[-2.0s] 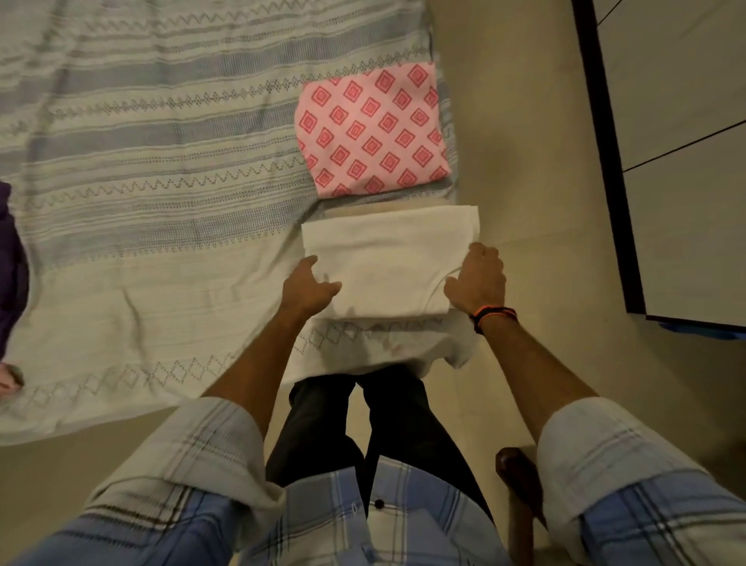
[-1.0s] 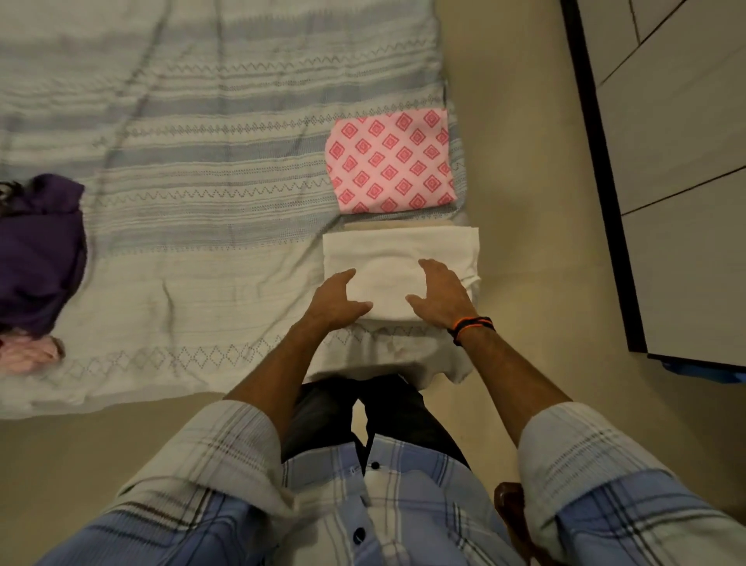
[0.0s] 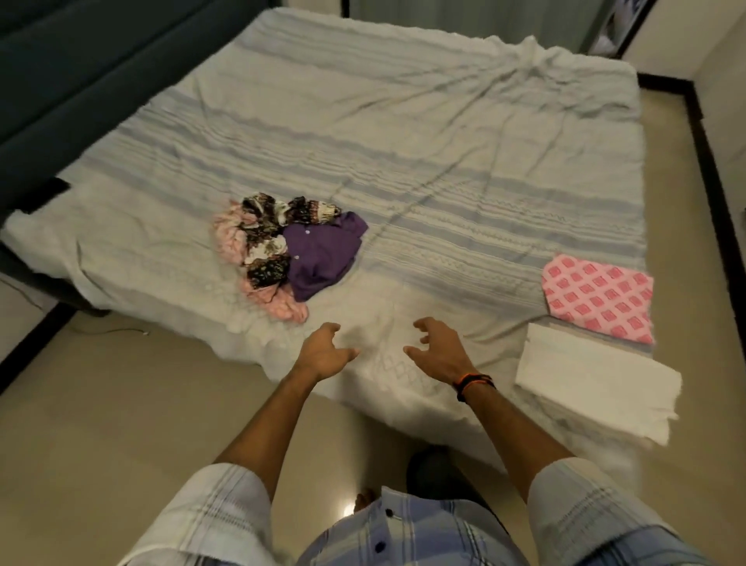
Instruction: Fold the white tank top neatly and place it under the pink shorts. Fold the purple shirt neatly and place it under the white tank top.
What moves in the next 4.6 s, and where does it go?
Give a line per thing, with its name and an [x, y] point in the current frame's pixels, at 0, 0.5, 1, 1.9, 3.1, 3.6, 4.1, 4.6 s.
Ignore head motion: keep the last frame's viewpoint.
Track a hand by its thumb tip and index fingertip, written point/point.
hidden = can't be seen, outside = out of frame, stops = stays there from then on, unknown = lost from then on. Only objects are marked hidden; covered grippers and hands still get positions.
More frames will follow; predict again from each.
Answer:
purple button-up shirt: [322, 253] [322, 253] [322, 253] [327, 256] [317, 195] [318, 158] [343, 165] [408, 175]
left hand: [358, 350]/[336, 327] [295, 304]/[280, 295] [296, 266]/[288, 266] [301, 264]/[290, 268] [289, 163]/[296, 172] [264, 100]/[279, 101] [296, 95]/[296, 83] [389, 156]/[405, 141]
right hand: [404, 347]/[416, 324] [337, 288]/[345, 273] [330, 258]/[336, 249] [313, 255]/[322, 251] [324, 150]/[323, 160] [341, 110]/[325, 107] [352, 158]/[350, 155] [430, 64]/[415, 81]

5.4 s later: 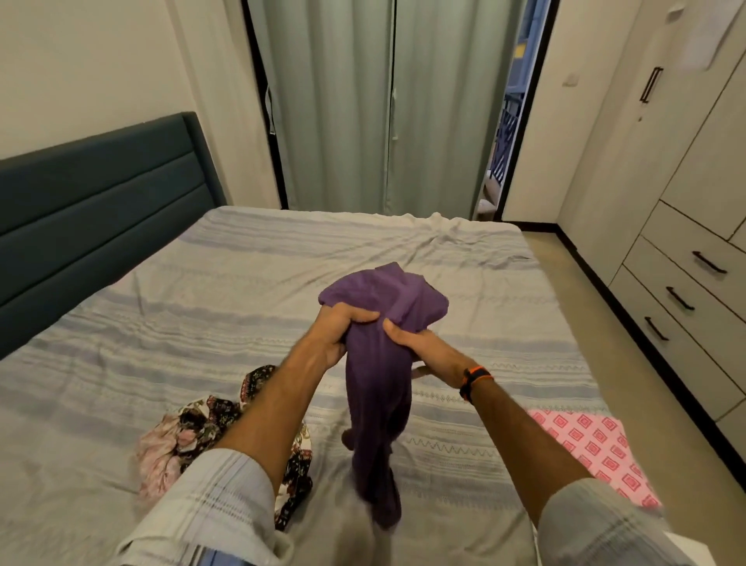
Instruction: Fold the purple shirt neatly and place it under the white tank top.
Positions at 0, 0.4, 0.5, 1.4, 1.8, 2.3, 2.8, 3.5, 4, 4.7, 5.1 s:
purple button-up shirt: [380, 362] [356, 355] [348, 357] [363, 360] [360, 374] [359, 382] [356, 394] [360, 394] [357, 391] [357, 382] [356, 341]
left hand: [380, 322]/[382, 309] [368, 298]/[371, 296] [350, 274]/[363, 286] [361, 273]/[356, 278] [335, 306]/[335, 302] [310, 289]/[322, 284] [309, 293]/[317, 294] [285, 301]/[301, 293] [275, 299]/[285, 295] [286, 298]/[294, 297] [285, 209]/[290, 223]
right hand: [382, 320]/[378, 322] [396, 281]/[394, 274] [395, 284]/[392, 277] [416, 283]/[410, 279] [408, 274]/[402, 273] [425, 308]/[413, 301] [438, 332]/[430, 334] [452, 332]/[443, 322] [457, 326]/[443, 315] [460, 303]/[448, 295] [468, 228]/[471, 229]

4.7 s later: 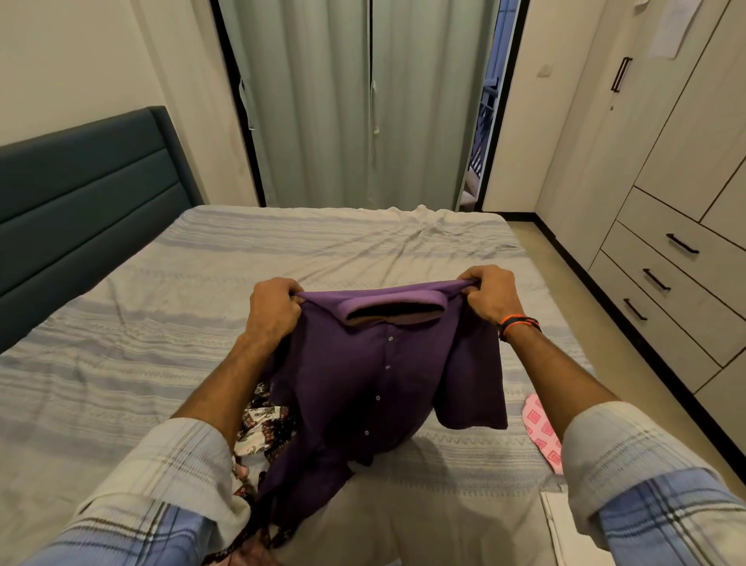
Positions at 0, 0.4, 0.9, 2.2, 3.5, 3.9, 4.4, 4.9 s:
purple button-up shirt: [373, 379] [373, 339] [399, 289] [413, 379] [429, 249] [429, 301] [410, 395] [394, 433]
left hand: [293, 297]/[301, 295] [293, 202]/[298, 216] [296, 105]/[293, 119] [336, 312]/[332, 326] [357, 124]/[359, 121] [341, 246]/[345, 245] [303, 420]/[306, 420] [259, 516]/[267, 514]
right hand: [474, 293]/[460, 285] [482, 215]/[486, 216] [535, 108]/[538, 112] [495, 321]/[497, 326] [530, 123]/[526, 119] [513, 255]/[509, 251] [465, 459]/[462, 460] outside

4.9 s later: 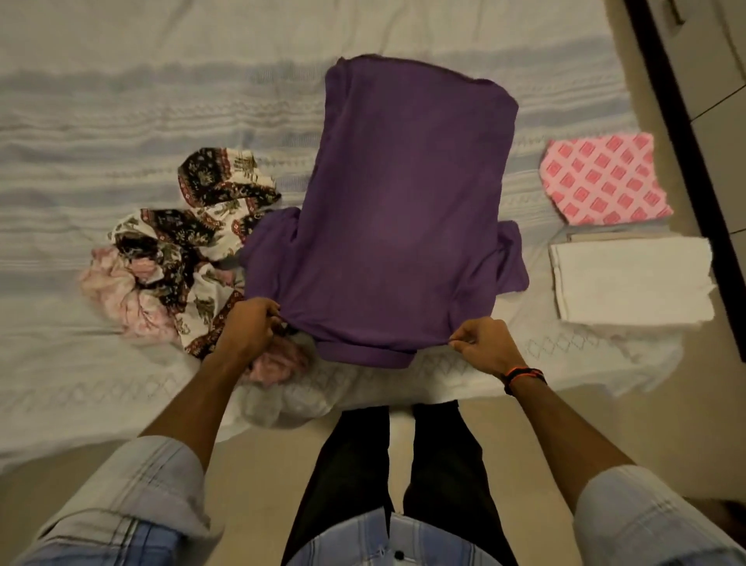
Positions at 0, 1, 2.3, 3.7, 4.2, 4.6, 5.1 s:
purple button-up shirt: [396, 210] [395, 219] [395, 219] [414, 240] [429, 247] [432, 251] [431, 254]
left hand: [268, 322]/[276, 317] [332, 350]/[313, 338] [525, 341]/[501, 341] [476, 306]/[462, 318] [510, 316]/[516, 320] [551, 338]/[540, 340] [507, 342]/[507, 357]
right hand: [453, 346]/[452, 346] [430, 371]/[436, 343] [586, 333]/[576, 305] [504, 254]/[500, 249] [553, 296]/[537, 291] [559, 299]/[550, 293] [571, 323]/[554, 304]

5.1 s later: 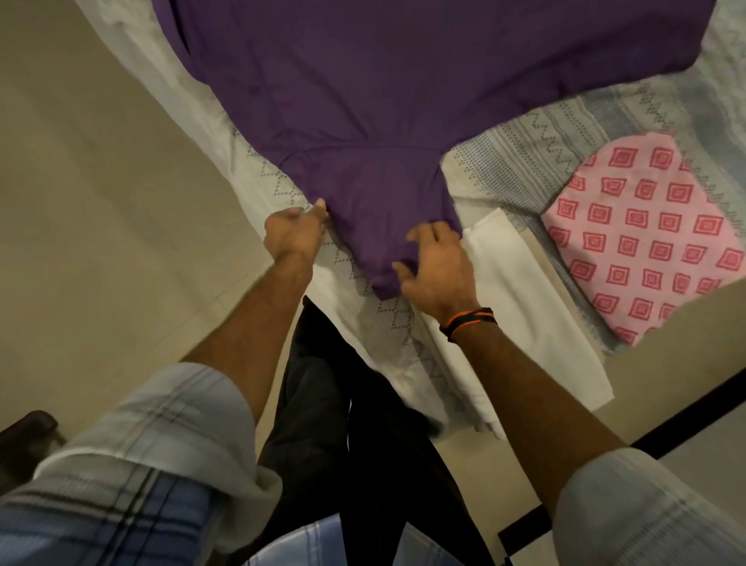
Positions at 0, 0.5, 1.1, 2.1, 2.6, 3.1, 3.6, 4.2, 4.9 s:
purple button-up shirt: [402, 58] [398, 70] [396, 59] outside stops
left hand: [326, 197]/[314, 216] [290, 198]/[286, 190] [307, 202]/[295, 199] [369, 194]/[343, 162] [366, 63]/[364, 27] outside [561, 17]/outside [547, 39]/outside [524, 87]/outside
right hand: [398, 267]/[414, 238] [402, 298]/[393, 289] [391, 309]/[383, 279] [432, 237]/[456, 191] [434, 136]/[487, 110] [538, 99]/[581, 82] [621, 63]/[643, 71] [643, 42]/[649, 85] [653, 30]/[708, 37]

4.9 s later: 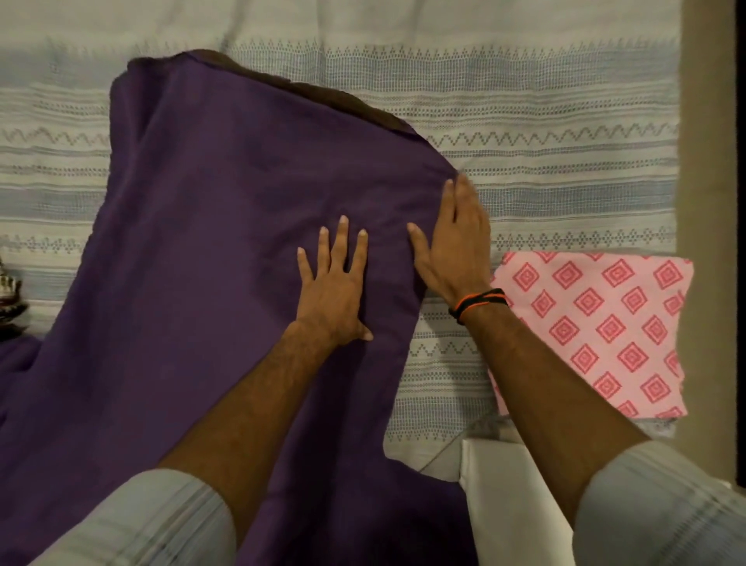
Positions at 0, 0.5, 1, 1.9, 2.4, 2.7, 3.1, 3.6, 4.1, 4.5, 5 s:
purple button-up shirt: [221, 327] [221, 327] [221, 327] [221, 327] [221, 327] [221, 327] [239, 352] [217, 378] [207, 382] [203, 375] [203, 387]
left hand: [375, 340]/[359, 229] [377, 377]/[344, 280] outside/[247, 488] outside outside outside outside outside outside outside outside
right hand: [412, 221]/[451, 179] [417, 305]/[452, 251] [358, 540]/[389, 456] outside outside outside outside outside outside outside outside

